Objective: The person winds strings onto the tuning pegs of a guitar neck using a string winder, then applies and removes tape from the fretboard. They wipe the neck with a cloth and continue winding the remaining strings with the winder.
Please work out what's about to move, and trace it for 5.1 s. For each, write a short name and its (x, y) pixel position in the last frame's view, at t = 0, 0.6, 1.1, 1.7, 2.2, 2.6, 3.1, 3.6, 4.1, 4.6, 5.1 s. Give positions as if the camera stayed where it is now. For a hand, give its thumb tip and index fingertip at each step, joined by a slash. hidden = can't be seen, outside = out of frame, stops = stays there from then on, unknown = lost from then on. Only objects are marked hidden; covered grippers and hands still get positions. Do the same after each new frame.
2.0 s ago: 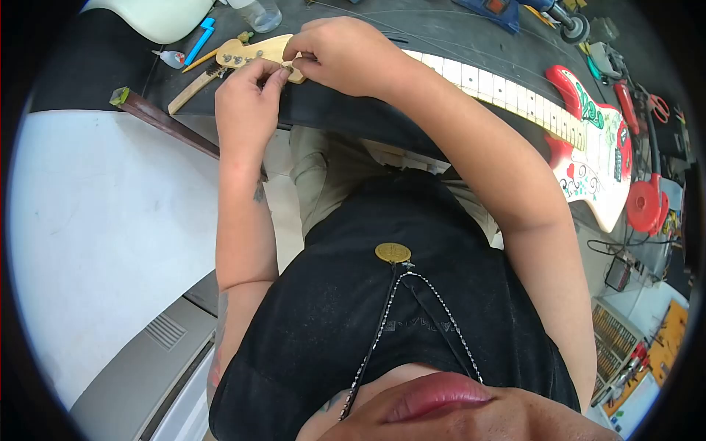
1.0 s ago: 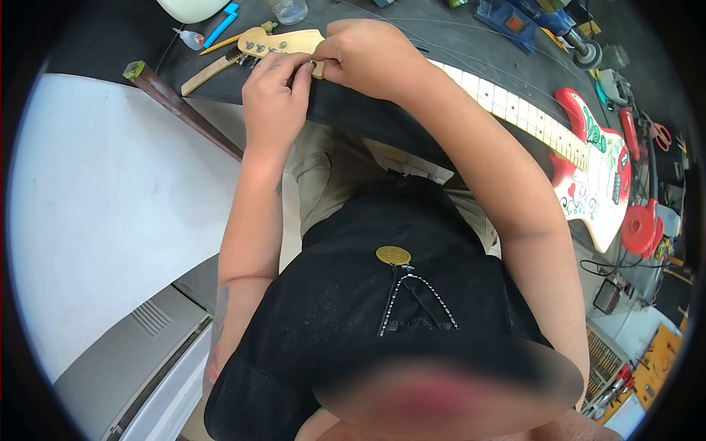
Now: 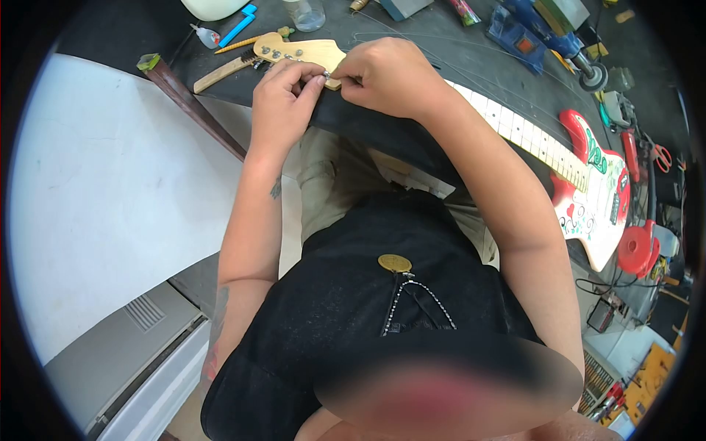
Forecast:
blue string winder: (238, 26) (241, 71) (246, 114) (308, 139) (306, 138) (317, 151) (315, 148) (316, 150) (310, 150) (313, 150) (325, 147)
left hand: (318, 78)/(318, 69) (249, 25)/(244, 23) (236, 128)/(234, 115) (303, 148)/(299, 144) (301, 144)/(296, 145) (321, 157)/(315, 155) (316, 154)/(312, 152) (319, 154)/(311, 155) (324, 155)/(312, 159) (316, 153)/(307, 156) (327, 166)/(320, 163)
right hand: (352, 81)/(346, 76) (350, 101)/(342, 95) (352, 122)/(351, 120) (353, 123)/(346, 117) (356, 122)/(349, 117) (358, 122)/(347, 114) (357, 124)/(346, 118) (354, 126)/(346, 118) (355, 124)/(344, 117) (360, 127)/(349, 119) (362, 131)/(352, 124)

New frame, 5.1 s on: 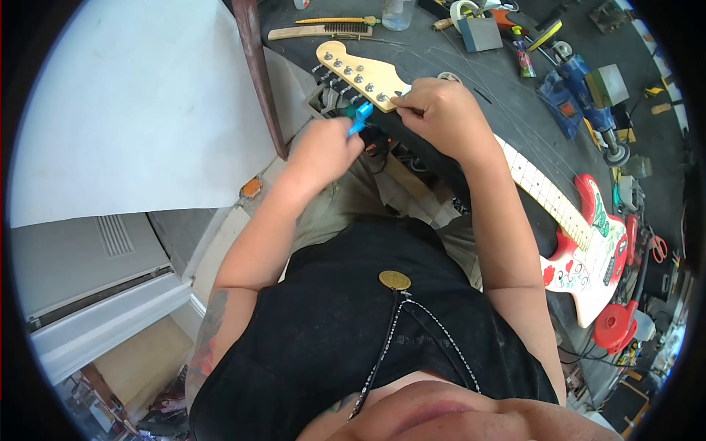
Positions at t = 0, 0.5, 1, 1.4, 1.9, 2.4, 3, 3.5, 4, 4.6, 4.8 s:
left hand: (356, 136)/(348, 133) (354, 129)/(345, 129) (347, 116)/(344, 123) (354, 125)/(349, 128) (362, 139)/(357, 140) (356, 136)/(349, 140) (345, 119)/(346, 122) (361, 141)/(361, 143) (359, 134)/(368, 141) (337, 110)/(346, 118) (336, 108)/(345, 118)
right hand: (407, 113)/(401, 104) (407, 109)/(398, 98) (417, 108)/(398, 96) (417, 108)/(398, 94) (425, 116)/(395, 98) (426, 116)/(394, 97) (426, 115)/(405, 88) (425, 113)/(406, 89) (424, 104)/(409, 83) stops

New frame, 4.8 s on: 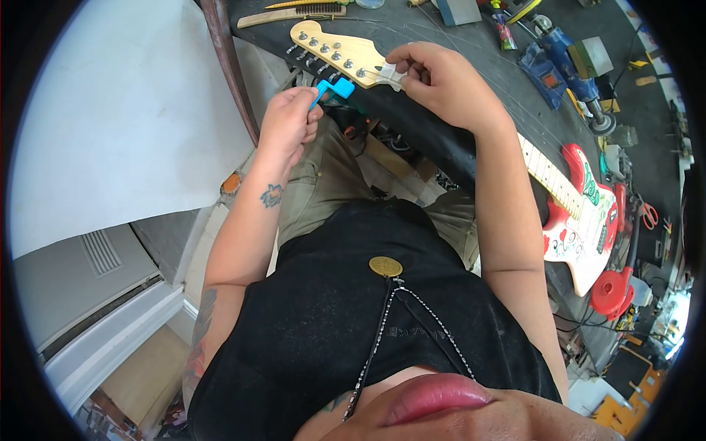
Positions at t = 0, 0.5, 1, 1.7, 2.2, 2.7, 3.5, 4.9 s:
blue string winder: (330, 89) (308, 107) (388, 130) (393, 118) (392, 114) (347, 19) (401, 6) (401, 6)
left hand: (315, 88)/(325, 97) (325, 125)/(313, 134) (394, 113)/(407, 84) (388, 105)/(406, 78) (386, 100)/(408, 73) (349, 26)/(345, 10) unknown
right hand: (411, 80)/(392, 59) (469, 130)/(475, 115) (472, 137)/(473, 118) unknown

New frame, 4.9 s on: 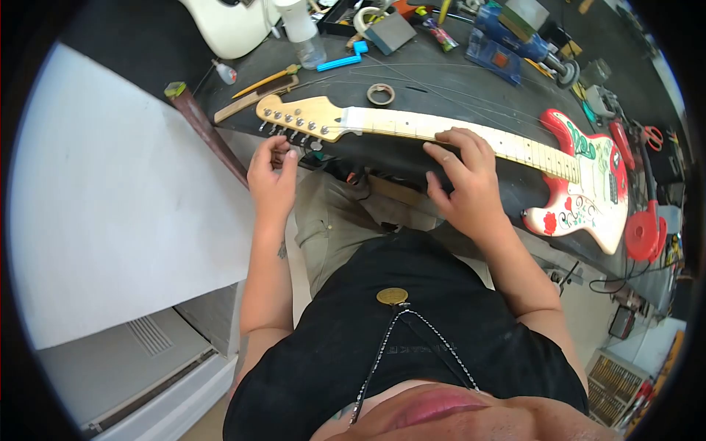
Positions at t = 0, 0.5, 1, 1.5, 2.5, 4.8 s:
wooden-handled wire brush: (254, 97) (254, 97) (255, 78) (261, 53) (262, 54) (239, 76)
left hand: (292, 152)/(284, 139) (292, 153)/(289, 138) (249, 92)/(244, 85) (290, 92)/(284, 88) (260, 69)/(261, 61) (199, 433)/outside
right hand: (440, 175)/(434, 148) (447, 182)/(442, 173) (447, 178)/(443, 171) (441, 178)/(437, 170) (439, 174)/(432, 164) (612, 194)/(616, 190)

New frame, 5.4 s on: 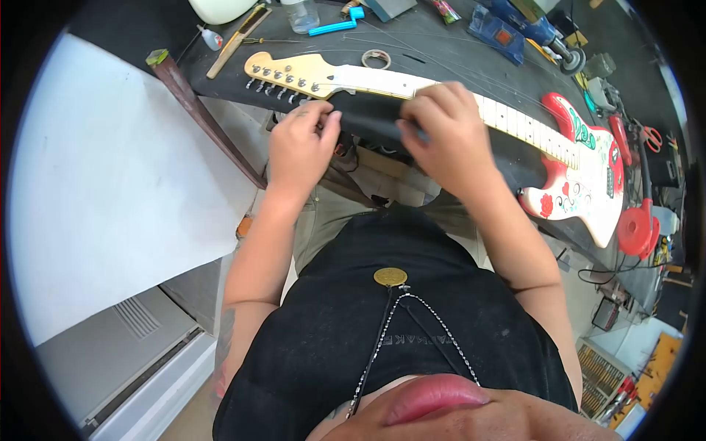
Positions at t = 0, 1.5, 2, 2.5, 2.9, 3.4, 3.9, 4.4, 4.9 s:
left hand: (334, 115)/(329, 111) (345, 100)/(340, 92) (338, 102)/(338, 94) (346, 101)/(346, 91) (349, 100)/(355, 89) (357, 97)/(356, 91) (359, 102)/(353, 91) (345, 105)/(328, 74) (338, 103)/(326, 75)
right hand: (408, 125)/(412, 115) (357, 96)/(359, 89) (365, 97)/(364, 87) (375, 85)/(368, 76) (375, 85)/(367, 76) (377, 82)/(368, 75) (362, 61)/(358, 60) (350, 65)/(336, 56) (351, 66)/(336, 53)

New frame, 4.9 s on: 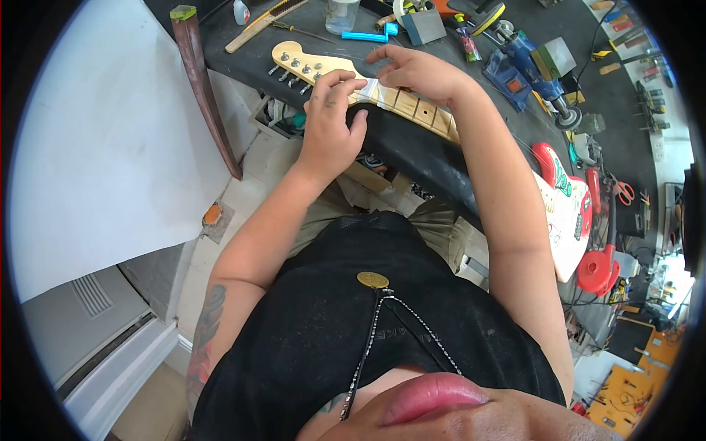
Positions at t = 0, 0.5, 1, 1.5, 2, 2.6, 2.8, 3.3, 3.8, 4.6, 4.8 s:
strip of white masking tape: (376, 92) (378, 90) (400, 86) (363, 90) (331, 109) (333, 109) (333, 109) hidden hidden hidden (330, 97)
left hand: (363, 113)/(361, 84) (366, 115)/(363, 85) (366, 116)/(360, 82) (355, 94)/(357, 92) (346, 124)/(337, 128) (352, 123)/(340, 127) (353, 124)/(340, 126) (361, 128)/(346, 127) (366, 117)/(358, 112) (353, 124)/(341, 122) (342, 127)/(335, 126)
right hand: (381, 81)/(367, 62) (379, 80)/(362, 61) (404, 73)/(385, 60) (372, 62)/(358, 45) (353, 80)/(354, 70) (356, 80)/(356, 69) (354, 81)/(350, 69) (367, 79)/(362, 62) (374, 68)/(358, 59) (364, 73)/(348, 36) (367, 64)/(356, 38)

